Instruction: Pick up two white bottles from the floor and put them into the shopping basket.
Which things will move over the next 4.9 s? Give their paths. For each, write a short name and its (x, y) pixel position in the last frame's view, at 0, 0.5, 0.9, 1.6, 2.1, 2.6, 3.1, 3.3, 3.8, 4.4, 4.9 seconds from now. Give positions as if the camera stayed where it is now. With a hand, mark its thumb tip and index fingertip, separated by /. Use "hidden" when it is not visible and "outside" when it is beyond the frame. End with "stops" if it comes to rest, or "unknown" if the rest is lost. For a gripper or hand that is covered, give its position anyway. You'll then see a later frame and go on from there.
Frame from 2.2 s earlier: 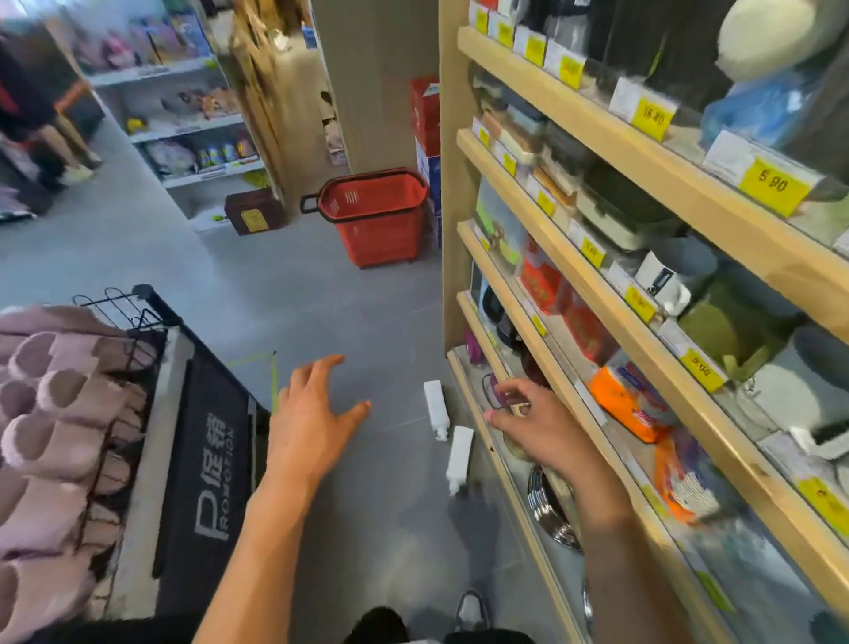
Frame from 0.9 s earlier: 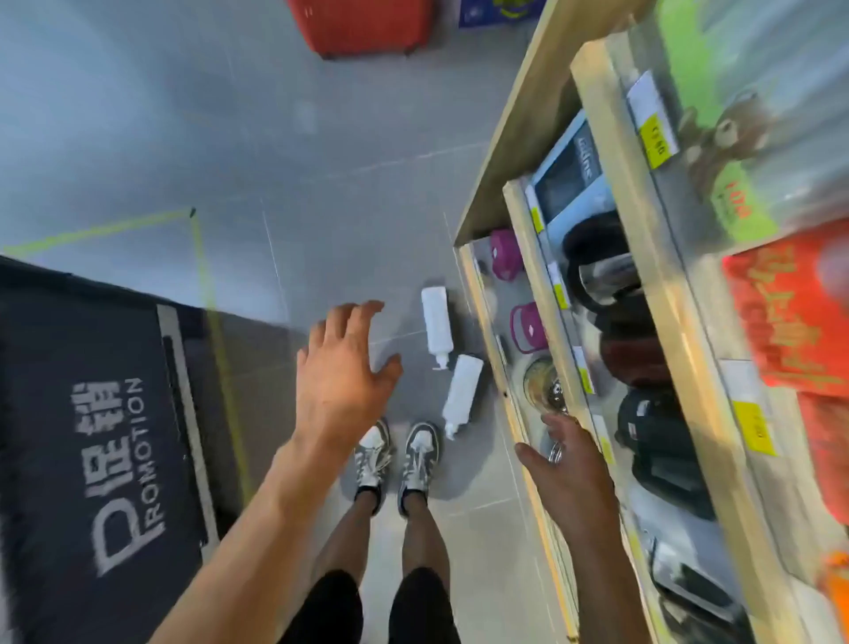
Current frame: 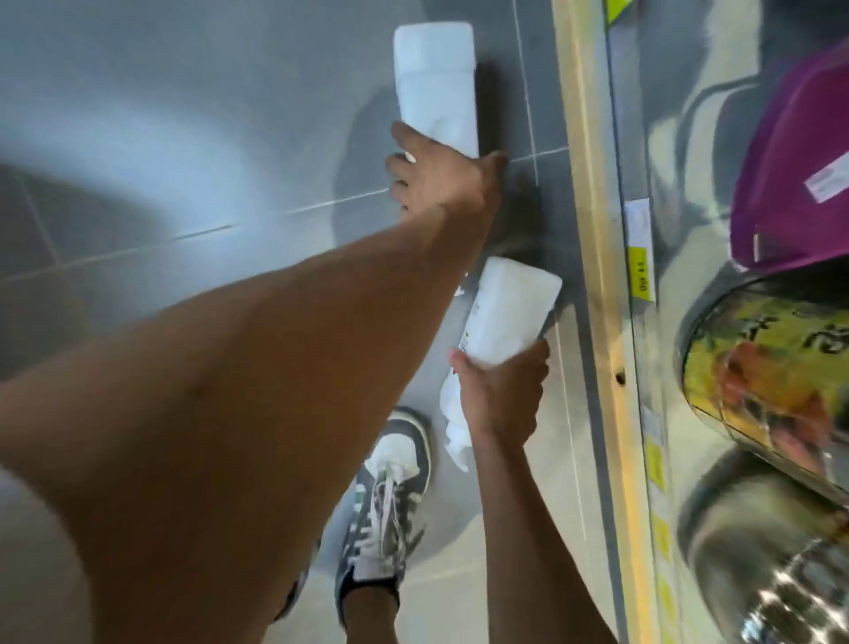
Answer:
white pump bottle: (439, 135) (365, 195) hidden hidden hidden hidden hidden hidden hidden hidden hidden
white pump bottle: (497, 345) (495, 393) hidden hidden hidden hidden hidden hidden hidden hidden hidden
left hand: (501, 151)/(401, 131) (408, 198)/(333, 163) unknown
right hand: (451, 347)/(536, 338) (446, 401)/(503, 392) unknown

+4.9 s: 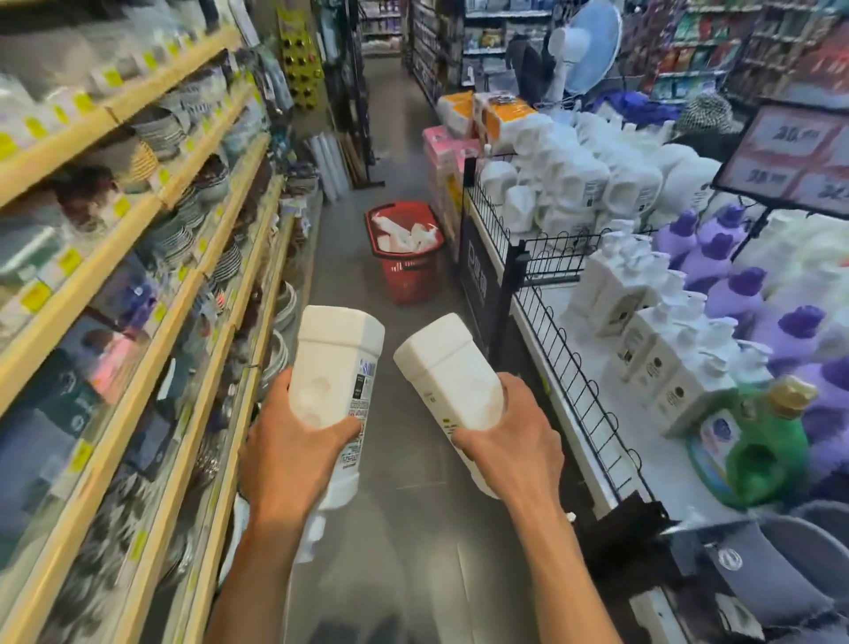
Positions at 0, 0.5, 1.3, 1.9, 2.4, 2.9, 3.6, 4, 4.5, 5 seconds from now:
white pump bottle: (332, 406) (305, 282) (317, 188) (318, 154) (345, 124) (341, 121) (321, 102) (327, 94) (314, 91) (337, 88)
white pump bottle: (463, 400) (399, 285) (391, 189) (369, 165) (394, 136) (386, 125) (361, 109) (362, 98) (350, 101) (365, 106)
left hand: (360, 421)/(307, 370) (327, 291)/(289, 263) (332, 193)/(301, 171) (328, 158)/(310, 142) (356, 124)/(336, 115) (350, 123)/(334, 113) (330, 104)/(314, 95) (335, 97)/(322, 88) (321, 90)/(310, 87) (341, 89)/(338, 84)
right hand: (454, 427)/(490, 389) (392, 306)/(418, 280) (385, 202)/(404, 184) (362, 176)/(379, 162) (387, 143)/(404, 134) (380, 130)/(396, 122) (354, 114)/(372, 104) (357, 105)/(369, 94) (345, 105)/(358, 97) (358, 108)/(372, 105)

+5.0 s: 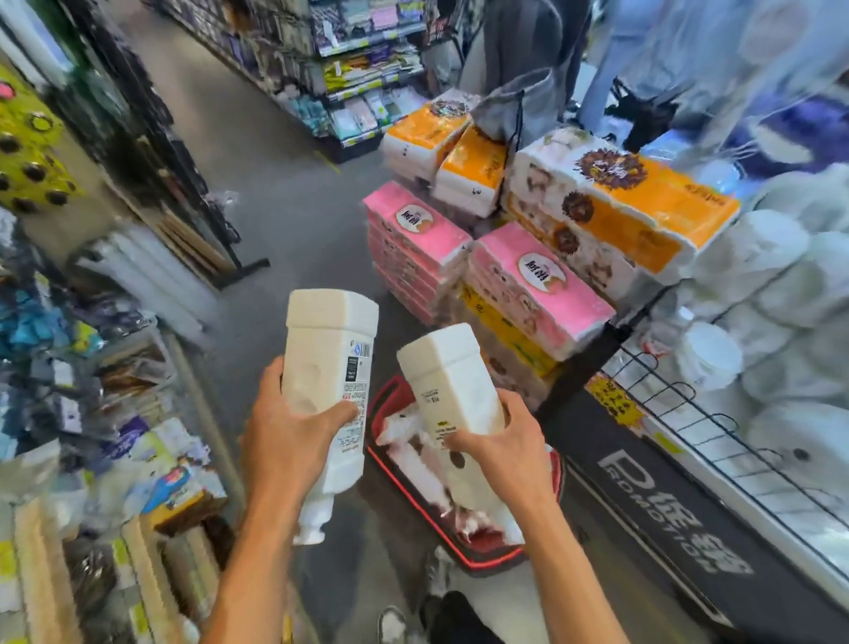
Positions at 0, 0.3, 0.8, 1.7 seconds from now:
white pump bottle: (326, 394) (402, 336) (470, 336) (449, 408)
white pump bottle: (462, 418) (530, 355) (569, 396) (476, 455)
left hand: (354, 408)/(308, 366) (421, 351)/(385, 303) (481, 355)/(472, 314) (452, 421)/(451, 396)
right hand: (449, 441)/(482, 398) (513, 364)/(554, 341) (548, 401)/(587, 394) (464, 457)/(483, 458)

